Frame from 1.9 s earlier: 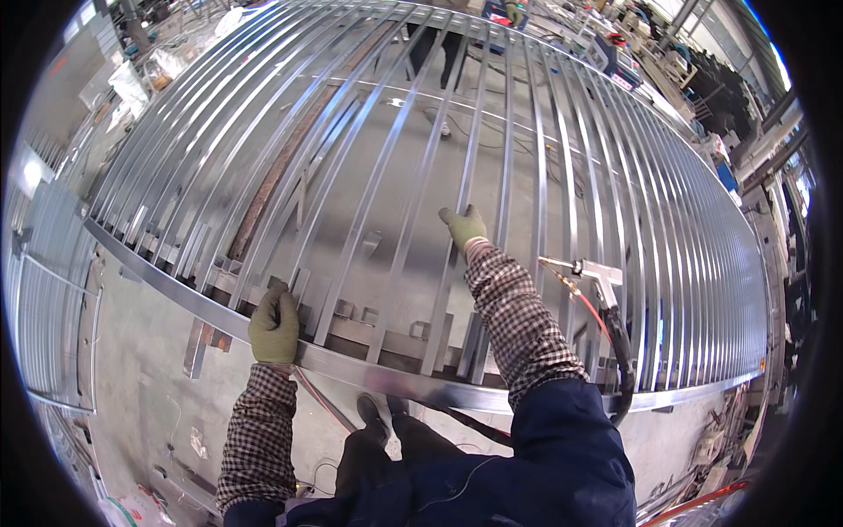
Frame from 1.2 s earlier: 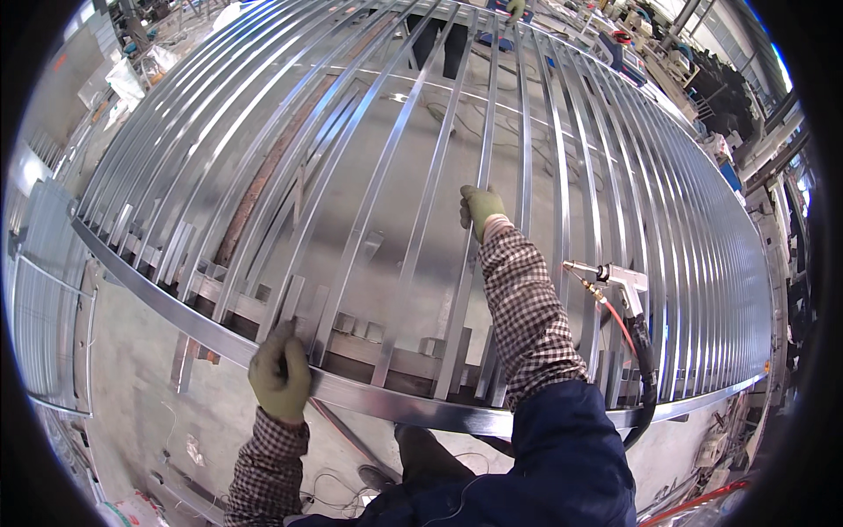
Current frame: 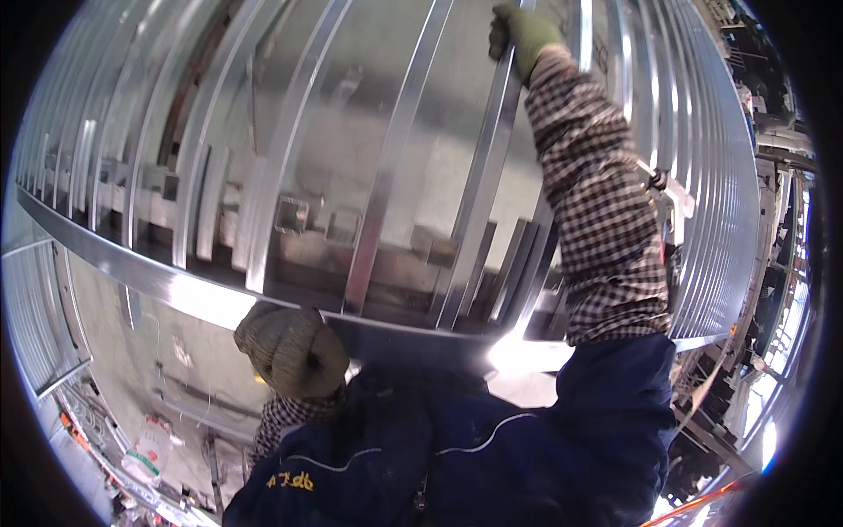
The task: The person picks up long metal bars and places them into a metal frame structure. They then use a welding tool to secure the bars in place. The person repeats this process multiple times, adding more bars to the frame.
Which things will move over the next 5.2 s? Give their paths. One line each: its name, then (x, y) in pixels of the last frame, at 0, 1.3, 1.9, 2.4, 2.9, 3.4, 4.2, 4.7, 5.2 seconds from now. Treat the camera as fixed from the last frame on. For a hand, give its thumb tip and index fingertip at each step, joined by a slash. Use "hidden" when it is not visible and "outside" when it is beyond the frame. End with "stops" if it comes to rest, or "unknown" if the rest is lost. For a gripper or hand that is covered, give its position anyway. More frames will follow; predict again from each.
left hand: (298, 328)/(306, 309) (310, 320)/(293, 302) (292, 315)/(282, 297) (298, 314)/(290, 292) (311, 308)/(306, 299) (313, 309)/(309, 296) (324, 311)/(318, 301) stops
right hand: (495, 8)/(488, 16) outside/(499, 5) outside/(494, 3) (483, 19)/(485, 16) (486, 23)/(491, 18) (487, 18)/(496, 19) (495, 17)/(499, 18) (497, 13)/(499, 16) (498, 11)/(501, 16)

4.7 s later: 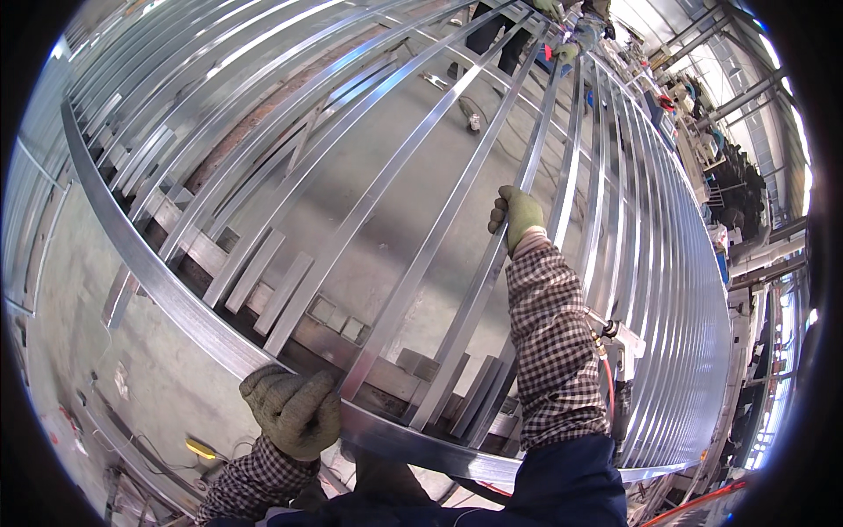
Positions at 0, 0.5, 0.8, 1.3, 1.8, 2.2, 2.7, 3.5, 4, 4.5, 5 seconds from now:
silver handheld welding gun with hose: (628, 340) (628, 340) (628, 340) (628, 340) (628, 340) (621, 340) (623, 334) (669, 514) (652, 523) (669, 519) (687, 492)
left hand: (324, 390)/(324, 377) (322, 388)/(328, 377) (324, 389)/(330, 377) (319, 384)/(324, 373) (297, 367)/(299, 355) (287, 342)/(286, 319) (314, 325)/(316, 298) outside outside outside (667, 464)/(667, 452)
right hand: (501, 190)/(501, 192) (502, 188)/(502, 193) (501, 188)/(502, 192) (493, 189)/(497, 191) (471, 200)/(483, 204) (629, 379)/(634, 371) (603, 399)/(610, 387) outside outside (665, 522)/(663, 517) (685, 496)/(680, 495)

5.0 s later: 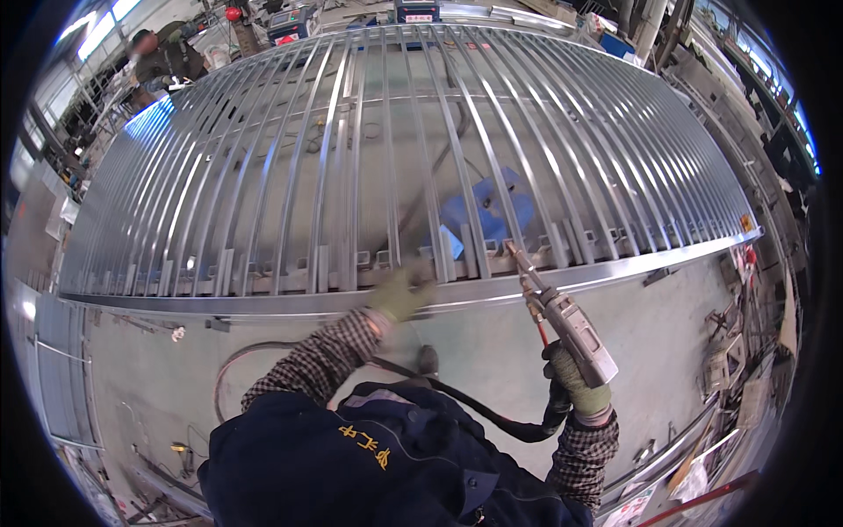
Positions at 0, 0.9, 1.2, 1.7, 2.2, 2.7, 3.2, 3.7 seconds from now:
silver handheld welding gun with hose: (578, 337) (559, 216) (555, 220) (621, 166) (548, 189) (515, 209) (502, 218) (500, 219)
left hand: (437, 293)/(429, 271) (389, 234)/(373, 225) (388, 237)/(369, 227) (390, 235)/(372, 224) (435, 203)/(413, 198) (436, 221)/(416, 217) (437, 228)/(416, 223) (437, 227)/(418, 225)
right hand: (553, 354)/(550, 353) (553, 232)/(545, 238) (547, 240)/(537, 225) (601, 194)/(601, 186) (554, 211)/(533, 197) (526, 226)/(502, 227) (518, 235)/(497, 240) (510, 235)/(490, 238)

